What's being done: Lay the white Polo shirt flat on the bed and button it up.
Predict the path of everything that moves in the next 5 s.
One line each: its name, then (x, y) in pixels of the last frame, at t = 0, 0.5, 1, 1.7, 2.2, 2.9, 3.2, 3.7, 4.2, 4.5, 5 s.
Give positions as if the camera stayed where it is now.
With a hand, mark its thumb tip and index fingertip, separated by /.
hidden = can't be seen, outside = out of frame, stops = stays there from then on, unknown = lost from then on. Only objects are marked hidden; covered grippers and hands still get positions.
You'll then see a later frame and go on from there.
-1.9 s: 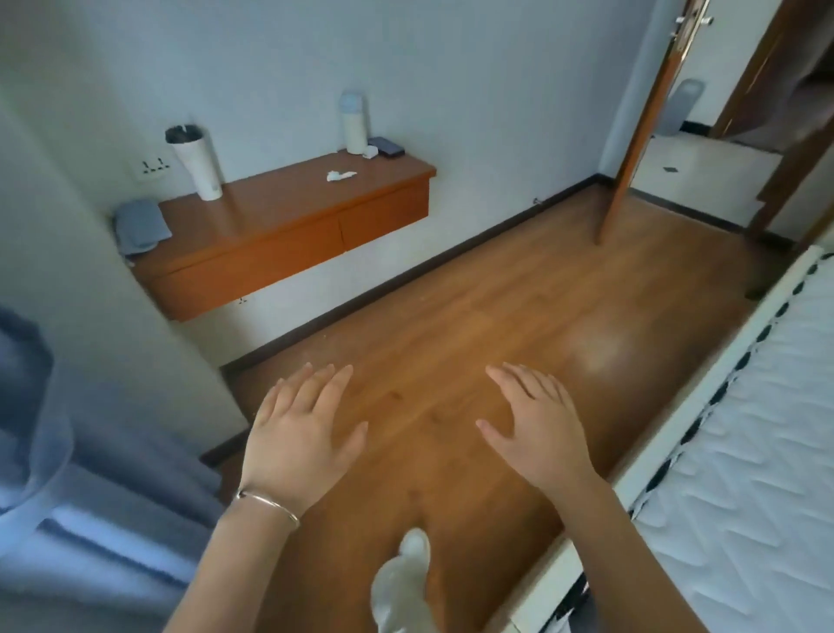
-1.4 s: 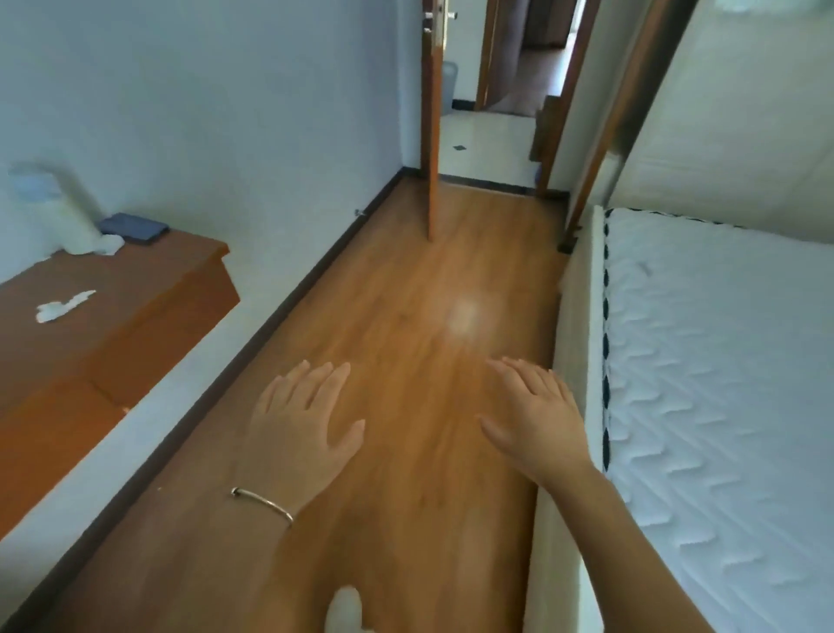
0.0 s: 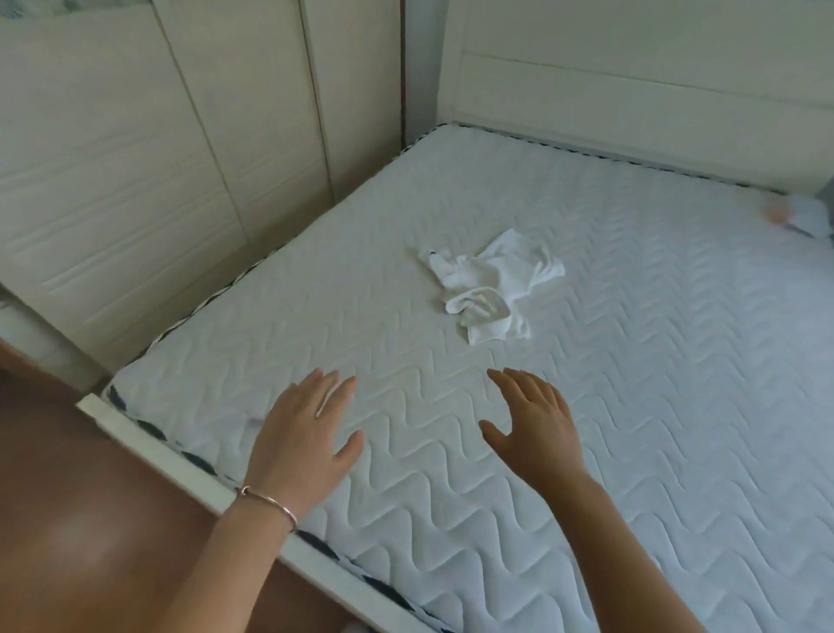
white polo shirt: (493, 279) (493, 279) (493, 279) (487, 288) (481, 345) (467, 384) (487, 480) outside (538, 566) (523, 498) (524, 492)
left hand: (356, 432)/(346, 393) (414, 352)/(411, 348) (437, 350)/(432, 338) (437, 347)/(433, 333) (451, 328)/(447, 309) (475, 202)/(453, 209) (518, 260)/(507, 248) (591, 494)/(543, 493) (551, 369)/(528, 368) (531, 368)/(515, 370) (532, 381)/(533, 376)
right hand: (479, 418)/(489, 365) (475, 359)/(487, 337) (481, 329)/(496, 308) (496, 328)/(487, 323) (504, 319)/(482, 313) (716, 223)/(726, 163) outside outside (678, 390)/(680, 402) (605, 379)/(616, 388) (591, 396)/(599, 396)

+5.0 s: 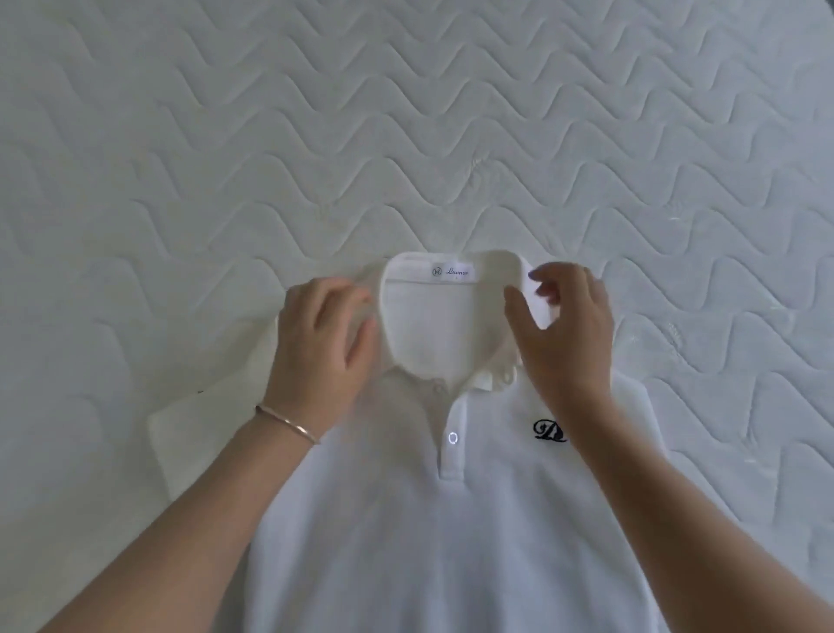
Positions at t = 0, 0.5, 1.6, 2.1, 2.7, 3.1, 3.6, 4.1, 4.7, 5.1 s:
white polo shirt: (443, 535) (453, 565) (467, 569) (466, 568) (470, 560) (472, 558) (472, 558) (467, 548) (458, 534) (463, 534)
left hand: (366, 313)/(365, 297) (442, 378)/(433, 377) (451, 387)/(461, 385) (460, 380)/(469, 387) (453, 378)/(456, 389) (449, 381)/(445, 382) (442, 382)/(444, 380) (465, 344)/(447, 340) (453, 340)/(458, 328) (457, 345)/(466, 330)
right hand: (509, 287)/(525, 278) (460, 391)/(463, 386) (464, 394)/(459, 390) (457, 394)/(457, 396) (460, 392)/(457, 395) (460, 382)/(453, 401) (458, 374)/(466, 378) (491, 355)/(495, 358) (455, 350)/(456, 340) (460, 352)/(466, 349)

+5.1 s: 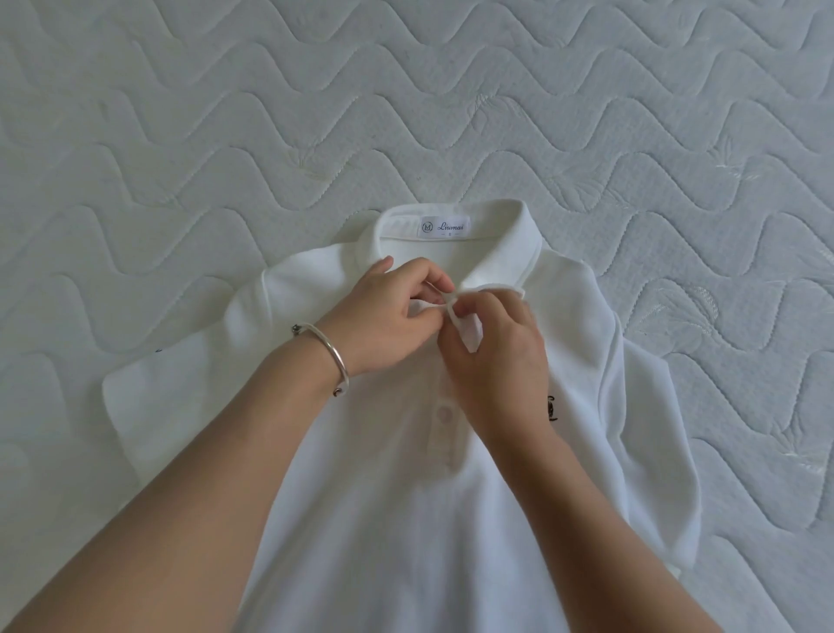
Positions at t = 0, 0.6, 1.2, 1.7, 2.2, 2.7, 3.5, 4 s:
white polo shirt: (427, 522) (427, 522) (423, 516) (430, 514) (445, 515) (457, 515) (446, 496) (459, 504)
left hand: (443, 308)/(453, 291) (449, 294)/(454, 287) (458, 305)/(457, 287) (464, 313)/(451, 294) (455, 312)/(448, 292) (452, 308)/(444, 317) (428, 295)/(431, 296) (427, 293)/(437, 290)
right hand: (445, 316)/(453, 314) (458, 316)/(450, 310) (458, 333)/(453, 328) (463, 326)/(459, 319) (454, 316)/(456, 317) (453, 304)/(452, 304) (449, 289)/(442, 292) (451, 280)/(458, 293)

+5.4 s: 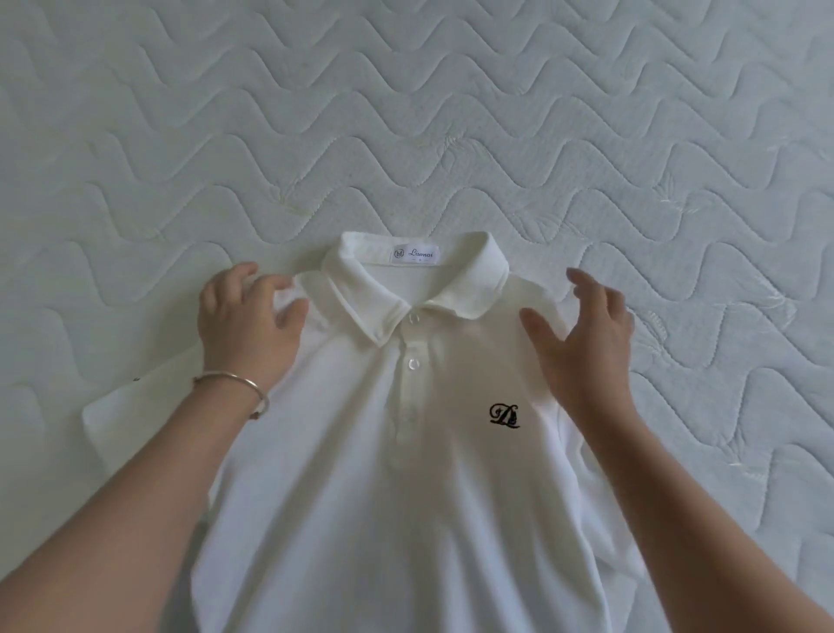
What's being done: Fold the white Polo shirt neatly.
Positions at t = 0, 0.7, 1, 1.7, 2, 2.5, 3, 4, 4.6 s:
white polo shirt: (404, 522) (402, 503) (434, 512) (456, 494) (463, 513) (443, 552) (450, 534) (384, 427) (383, 470)
left hand: (303, 298)/(281, 289) (330, 265)/(340, 230) (586, 322)/(582, 278) (593, 268)/(577, 261) (618, 325)/(597, 291) (665, 561)/(610, 459) (429, 449)/(416, 405) (213, 224)/(205, 219) (139, 335)/(120, 327)
right hand: (525, 310)/(553, 279) (540, 273)/(569, 274) (606, 388)/(642, 383) (698, 354)/(717, 365) (690, 372)/(725, 371) (678, 431)/(758, 378) (598, 464)/(601, 410) (333, 181)/(356, 172) (114, 631)/(152, 528)

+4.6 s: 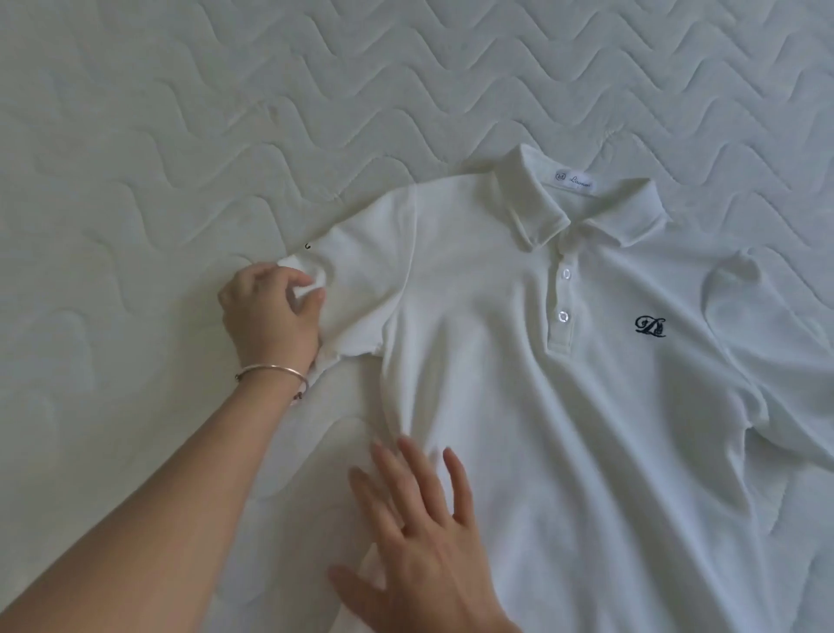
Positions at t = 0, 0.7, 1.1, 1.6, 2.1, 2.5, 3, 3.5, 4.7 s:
white polo shirt: (560, 444) (561, 506) (574, 516) (578, 527) (576, 553) (595, 597) (575, 542) (555, 522) (608, 461)
left hand: (316, 293)/(298, 283) outside/(388, 591) outside outside outside outside outside/(460, 535) (720, 545)/(693, 479) (779, 394)/(783, 402)
right hand: (333, 558)/(356, 471) outside outside outside outside outside outside/(742, 587) outside outside

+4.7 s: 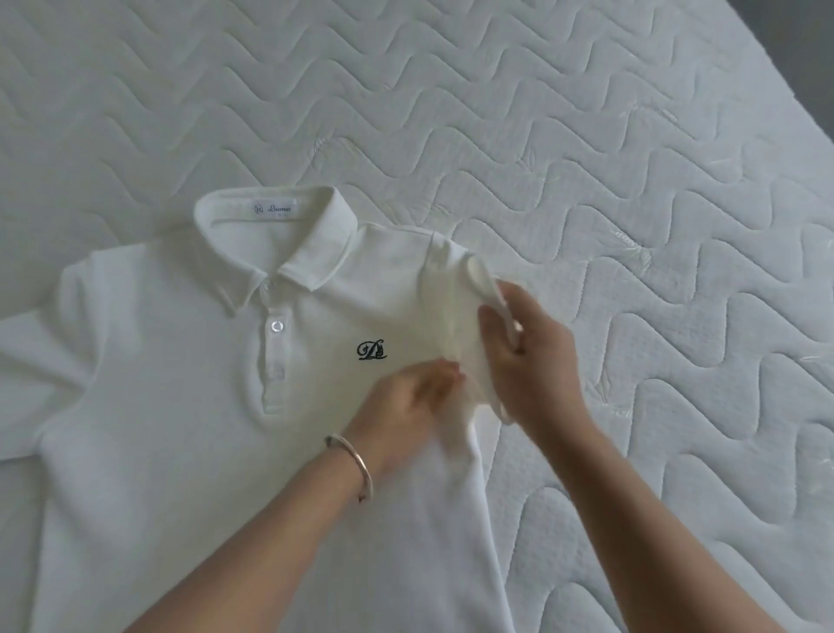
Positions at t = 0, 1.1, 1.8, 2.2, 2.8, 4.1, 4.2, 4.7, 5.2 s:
white polo shirt: (267, 476) (286, 468) (288, 475) (294, 496) (268, 501) (212, 498) (237, 492) (266, 490) (282, 488)
left hand: (448, 361)/(469, 365) (429, 235)/(423, 208) (425, 307)/(436, 259) (390, 358)/(384, 313) (304, 369)/(303, 308) (76, 256)/(72, 243) (110, 264)/(101, 243) (130, 309)/(161, 267) (140, 357)/(149, 318)
right hand: (486, 302)/(468, 282) (369, 371)/(381, 334) (380, 397)/(410, 358) (392, 413)/(429, 366) (325, 441)/(378, 392) (79, 379)/(53, 400) (102, 371)/(77, 387) (116, 411)/(180, 369) (155, 373)/(196, 329)

